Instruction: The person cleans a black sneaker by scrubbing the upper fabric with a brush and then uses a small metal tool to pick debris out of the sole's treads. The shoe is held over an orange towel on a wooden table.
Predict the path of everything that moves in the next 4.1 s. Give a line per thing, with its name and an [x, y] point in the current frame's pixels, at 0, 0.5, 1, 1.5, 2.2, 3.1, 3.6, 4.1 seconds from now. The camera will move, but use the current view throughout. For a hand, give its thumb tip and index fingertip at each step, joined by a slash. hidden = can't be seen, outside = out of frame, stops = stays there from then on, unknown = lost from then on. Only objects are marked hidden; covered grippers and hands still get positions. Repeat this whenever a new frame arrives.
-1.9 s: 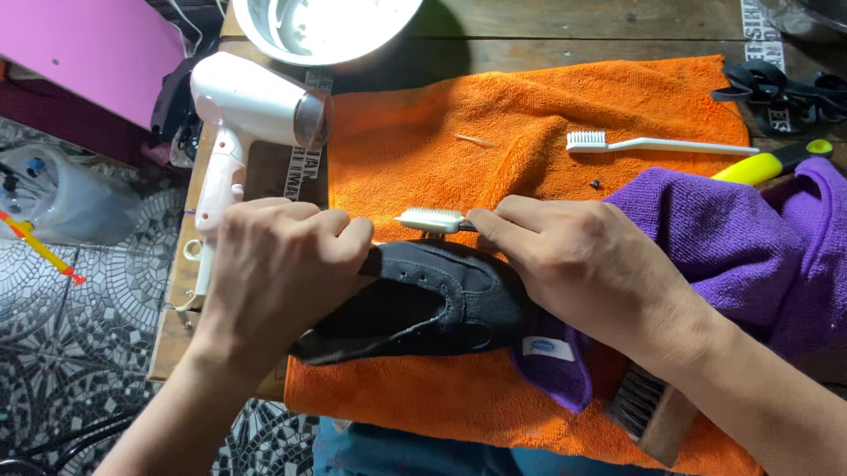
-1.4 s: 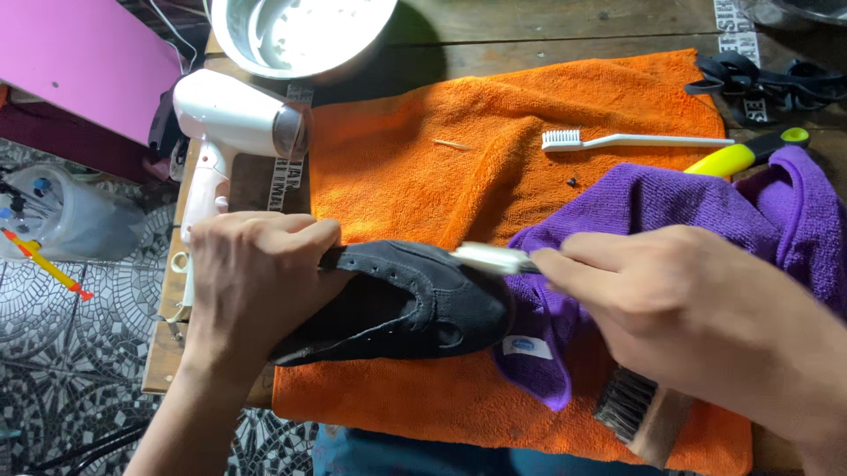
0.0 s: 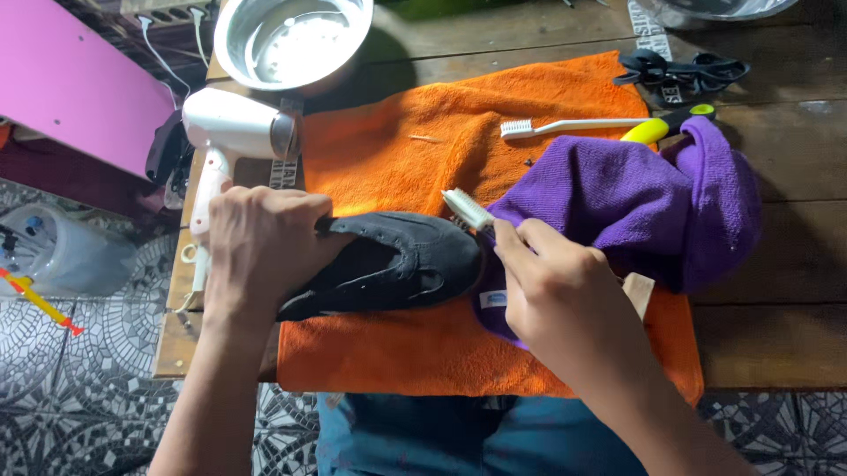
white-headed suede brush with black handle: [482, 222] [512, 246] [516, 308] [486, 262] [512, 284] [497, 277] [527, 251] [555, 250]
left hand: [359, 235]/[307, 238] [364, 238]/[315, 239] [355, 234]/[320, 237] [384, 241]/[313, 245] [404, 258]/[305, 241] [406, 256]/[296, 241] [403, 254]/[299, 237] [400, 253]/[299, 237]
right hand: [513, 255]/[492, 230] [536, 278]/[519, 255] [552, 338]/[521, 305] [501, 264]/[536, 298] [520, 282]/[554, 315] [495, 272]/[542, 308] [529, 256]/[575, 290] [547, 262]/[598, 287]

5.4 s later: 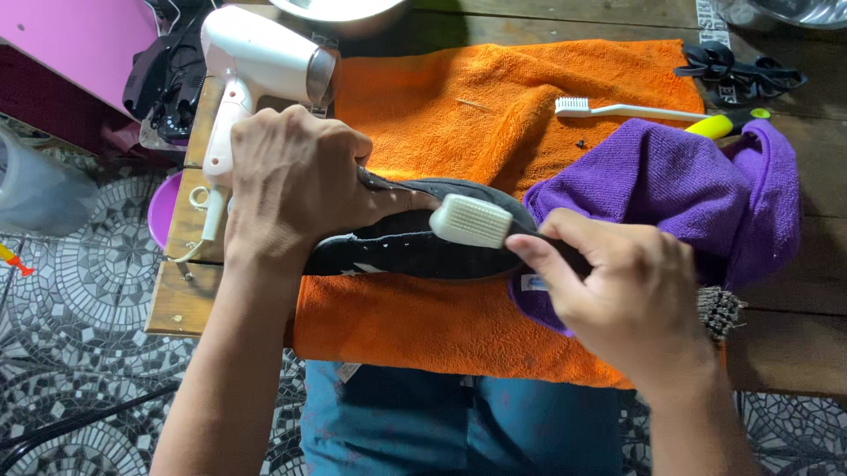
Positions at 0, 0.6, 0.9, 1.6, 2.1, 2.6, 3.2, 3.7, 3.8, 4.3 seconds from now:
black sneaker with gum sole: [408, 234] [406, 230] [402, 231] [409, 228] [408, 228] [408, 214] [410, 210] [408, 216] [413, 211] [418, 199]
white-headed suede brush with black handle: [503, 230] [554, 230] [530, 223] [501, 230] [500, 305] [555, 267] [589, 219] [769, 55] outside [633, 8]
left hand: [438, 212]/[339, 180] [443, 204]/[330, 192] [430, 178]/[336, 186] [427, 178]/[348, 174] [427, 178]/[353, 160] [425, 147]/[332, 176] [425, 150]/[336, 166] [422, 160]/[328, 158] [422, 168]/[344, 125] [402, 230]/[365, 234]
right hand: [519, 248]/[552, 255] [562, 239]/[592, 251] [547, 237]/[571, 249] [511, 242]/[546, 253] [513, 314]/[555, 308] [572, 268]/[594, 264] [601, 217]/[614, 219] [789, 64]/[795, 82] [808, 36]/[808, 44] [661, 63]/outside

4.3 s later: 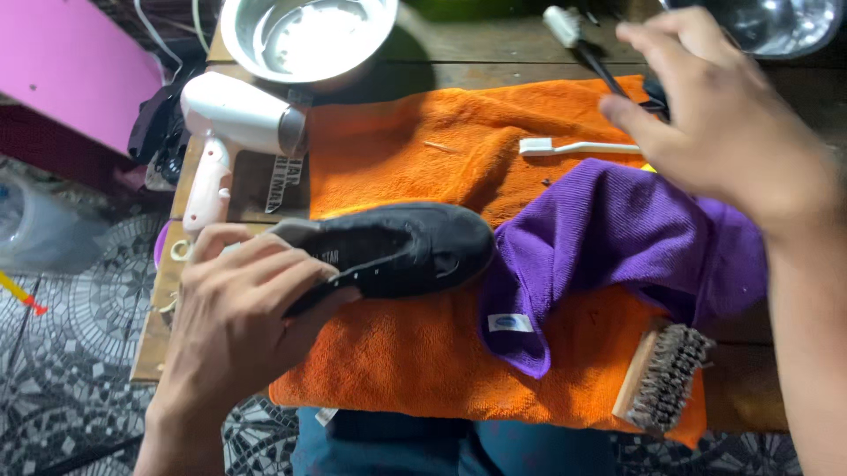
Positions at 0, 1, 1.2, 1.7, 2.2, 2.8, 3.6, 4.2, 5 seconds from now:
black sneaker with gum sole: [377, 254] [370, 191] [367, 186] [326, 102] [412, 197] [382, 247] [397, 268] [403, 261] [387, 241]
wooden bristle brush: [662, 377] [683, 370] [685, 349] [509, 305] [497, 307] [485, 310] stops
white toothbrush: [586, 147] [586, 147] [586, 147] [586, 147] [586, 147] [586, 147] [586, 147] [585, 147] [581, 163]
left hand: [362, 284]/[325, 291] [379, 212]/[360, 171] [373, 206]/[359, 165] [224, 188]/[270, 90] [326, 192]/[349, 203] [277, 160]/[412, 150] [312, 270]/[436, 198] [274, 261]/[419, 213] [283, 230]/[439, 203]
right hand: [609, 110]/[616, 46] [735, 399]/[719, 349] [664, 391]/[704, 300] [502, 380]/[426, 235] [402, 323]/[442, 217] [542, 203]/[521, 193] [578, 132]/[578, 120] [585, 156]/[582, 142] [634, 159]/[630, 165]

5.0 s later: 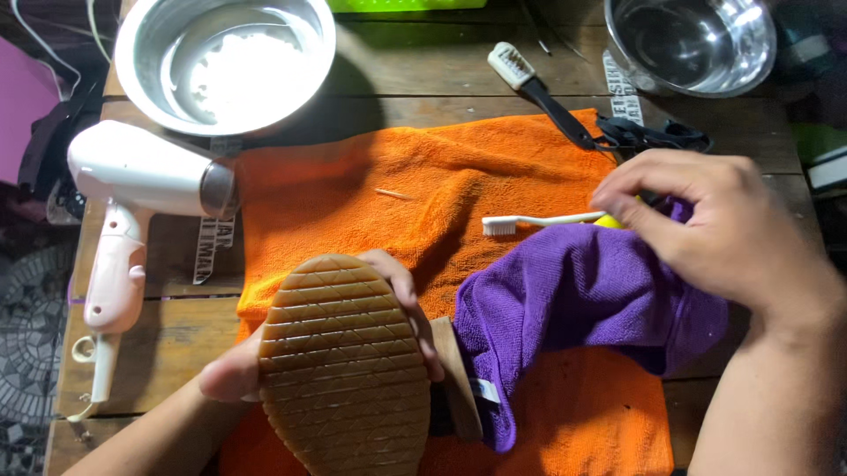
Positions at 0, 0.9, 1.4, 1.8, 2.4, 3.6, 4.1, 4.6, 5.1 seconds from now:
black sneaker with gum sole: [347, 370] [350, 359] [357, 367] [364, 372] [358, 383] [353, 364] [355, 354] stops
purple microfiber cloth: [589, 301] hidden hidden [709, 242] stops
yellow and black wire brush: [610, 221] [610, 221] [610, 221] [610, 221] [726, 182] [677, 170] stops
metal dental pick with white handle: hidden [577, 326] [577, 326] [577, 326] [577, 326] [579, 322] [586, 280] [591, 263] [596, 266]
left hand: [210, 389]/[405, 303] [226, 364]/[404, 300] [226, 365]/[409, 297] [237, 370]/[415, 304] [235, 375]/[409, 308] [248, 348]/[408, 297] [263, 334]/[409, 292] [270, 323]/[411, 284] [269, 316]/[410, 280]

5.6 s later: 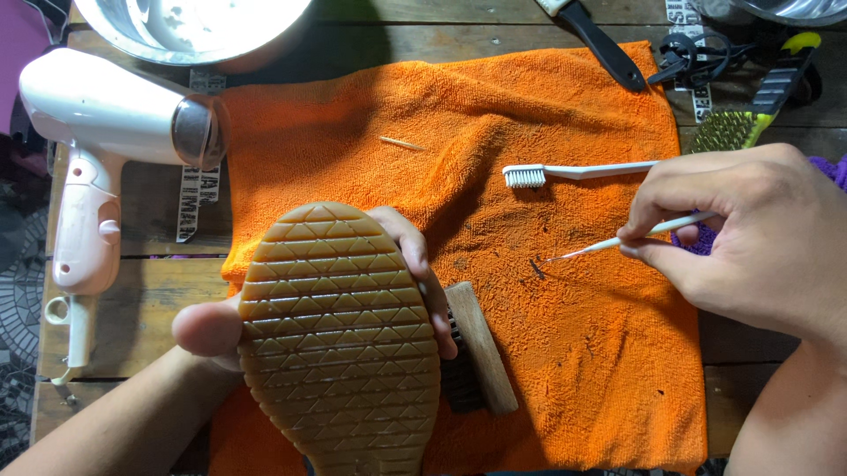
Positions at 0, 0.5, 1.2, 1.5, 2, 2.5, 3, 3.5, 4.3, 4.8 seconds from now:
black sneaker with gum sole: [340, 341] [342, 341] [345, 341] [340, 347] [341, 351] [330, 400] [331, 429] outside [458, 309] [454, 245]
wooden bristle brush: [475, 350] [475, 350] [475, 350] [475, 350] [475, 350] [475, 350] [475, 350] [610, 271] [658, 282] [658, 282]
metal dental pick with white handle: [648, 231] [639, 226] [618, 234] [554, 257] [562, 240] [773, 460] [539, 390] [762, 347] [559, 117] [521, 122]
left hand: [218, 296]/[416, 251] [206, 315]/[408, 265] [230, 297]/[427, 253] [233, 294]/[428, 249] [220, 302]/[424, 255] [164, 370]/[410, 286] [154, 372]/[409, 289] [132, 380]/[475, 310] [362, 214]/[507, 233] [342, 183]/[507, 200]
right hand: [631, 237]/[638, 248] [619, 242]/[622, 249] [588, 247]/[581, 251] [538, 275]/[532, 268] [546, 260]/[544, 262] outside [520, 437]/[460, 242] [622, 356]/[607, 201] [603, 185]/[572, 165] [597, 212]/[557, 210]

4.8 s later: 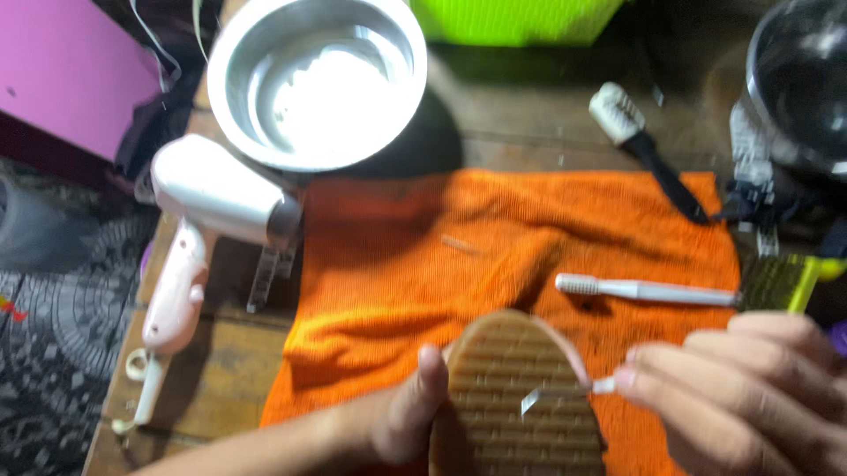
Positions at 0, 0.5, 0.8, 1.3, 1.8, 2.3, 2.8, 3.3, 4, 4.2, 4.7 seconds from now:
black sneaker with gum sole: [516, 403] [510, 426] [508, 417] [514, 409] [513, 408] [521, 416] outside outside outside outside [506, 469]
metal dental pick with white handle: [615, 385] [687, 379] [727, 375] [709, 355] [707, 360] [715, 367] outside [793, 312] [830, 339] [799, 329] [765, 413]
left hand: [425, 340]/[566, 352] [424, 359]/[551, 373] [426, 363]/[573, 388] [429, 365]/[572, 380] [431, 366]/[575, 382] [443, 360]/[579, 377] [476, 358]/[583, 399] [475, 392]/[582, 408] [426, 332]/[574, 405] [428, 336]/[572, 408] [429, 324]/[569, 380]

